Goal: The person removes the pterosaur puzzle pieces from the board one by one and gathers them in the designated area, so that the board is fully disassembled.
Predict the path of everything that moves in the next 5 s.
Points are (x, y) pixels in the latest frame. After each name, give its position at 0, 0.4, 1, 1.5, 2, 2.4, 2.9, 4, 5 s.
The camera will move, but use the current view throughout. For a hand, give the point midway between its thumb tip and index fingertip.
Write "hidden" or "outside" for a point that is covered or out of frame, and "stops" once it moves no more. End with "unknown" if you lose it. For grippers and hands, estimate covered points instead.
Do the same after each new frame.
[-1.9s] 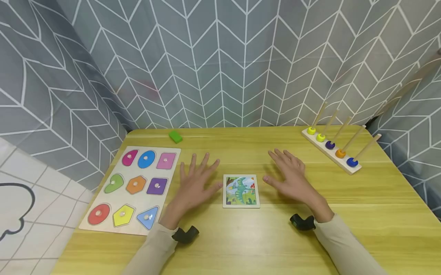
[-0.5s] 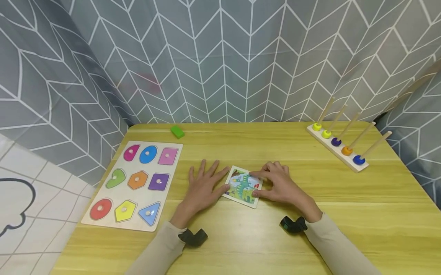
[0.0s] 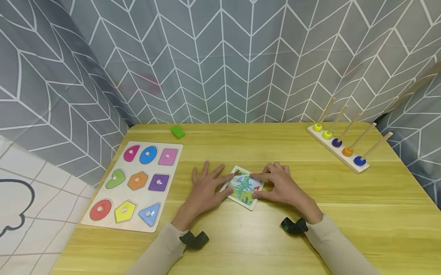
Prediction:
pale blue and white corner puzzle piece: (256, 183) (255, 184) (256, 192) (256, 193) (256, 194) (256, 194) (257, 194) hidden hidden
right hand: (249, 187) (250, 186) (242, 176) (240, 179) (240, 181) (240, 182) (241, 182) (236, 175) (235, 176)

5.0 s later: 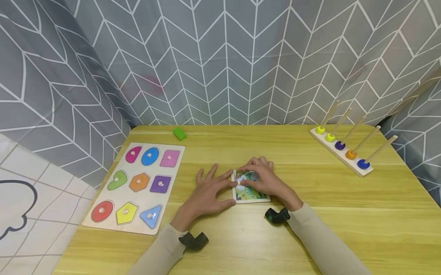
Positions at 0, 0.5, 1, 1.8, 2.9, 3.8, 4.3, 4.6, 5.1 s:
dark brown and pale blue corner puzzle piece: (240, 176) (240, 175) (241, 175) (246, 169) (270, 161) (276, 151) (275, 148) stops
right hand: (237, 178) (237, 179) (238, 177) (245, 166) (269, 160) (275, 150) (275, 147) (276, 146) (273, 152)

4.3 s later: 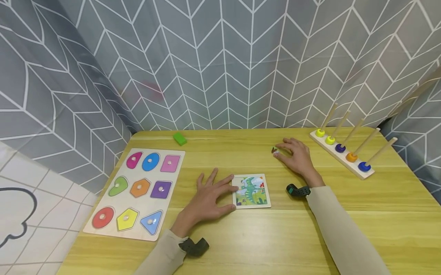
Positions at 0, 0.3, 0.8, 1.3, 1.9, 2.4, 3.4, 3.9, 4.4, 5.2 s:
right hand: (275, 150) (276, 149) (273, 156) (253, 172) (245, 181) (244, 182) (245, 181) (246, 182) (246, 182) (249, 177)

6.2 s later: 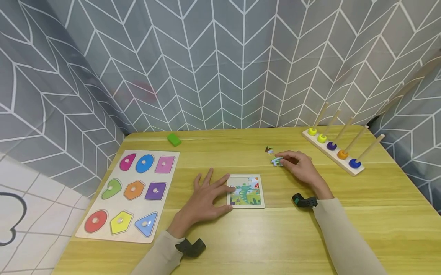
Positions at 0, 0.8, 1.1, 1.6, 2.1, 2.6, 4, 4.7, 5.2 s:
teal and light blue puzzle piece: (277, 162) (279, 162) (280, 162) (282, 157) (283, 153) stops
right hand: (277, 159) (280, 163) (280, 162) (283, 157) (283, 152) (284, 150) (276, 160) (251, 185) (249, 188)

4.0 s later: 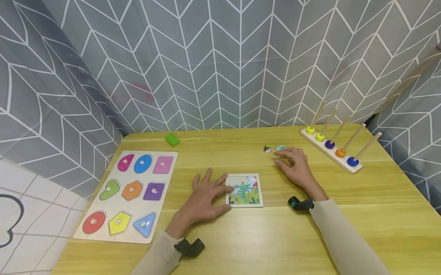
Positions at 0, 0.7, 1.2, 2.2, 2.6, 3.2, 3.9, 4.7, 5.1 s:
pale blue and white corner puzzle piece: (252, 180) (252, 180) (252, 180) (252, 181) (251, 181) (251, 180) (263, 171) (288, 160) (295, 159)
right hand: (274, 159) (249, 185) (247, 187) (248, 183) (247, 183) (249, 178) (261, 168) (286, 156) (294, 156)

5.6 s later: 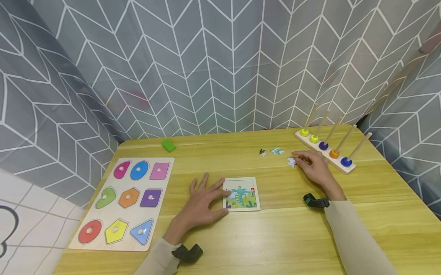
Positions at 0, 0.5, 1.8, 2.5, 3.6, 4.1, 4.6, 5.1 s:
pale blue and white corner puzzle piece: (291, 162) (291, 160) (291, 151) stops
right hand: (293, 157) (292, 161) (291, 150) (288, 153) (239, 185) (231, 193) stops

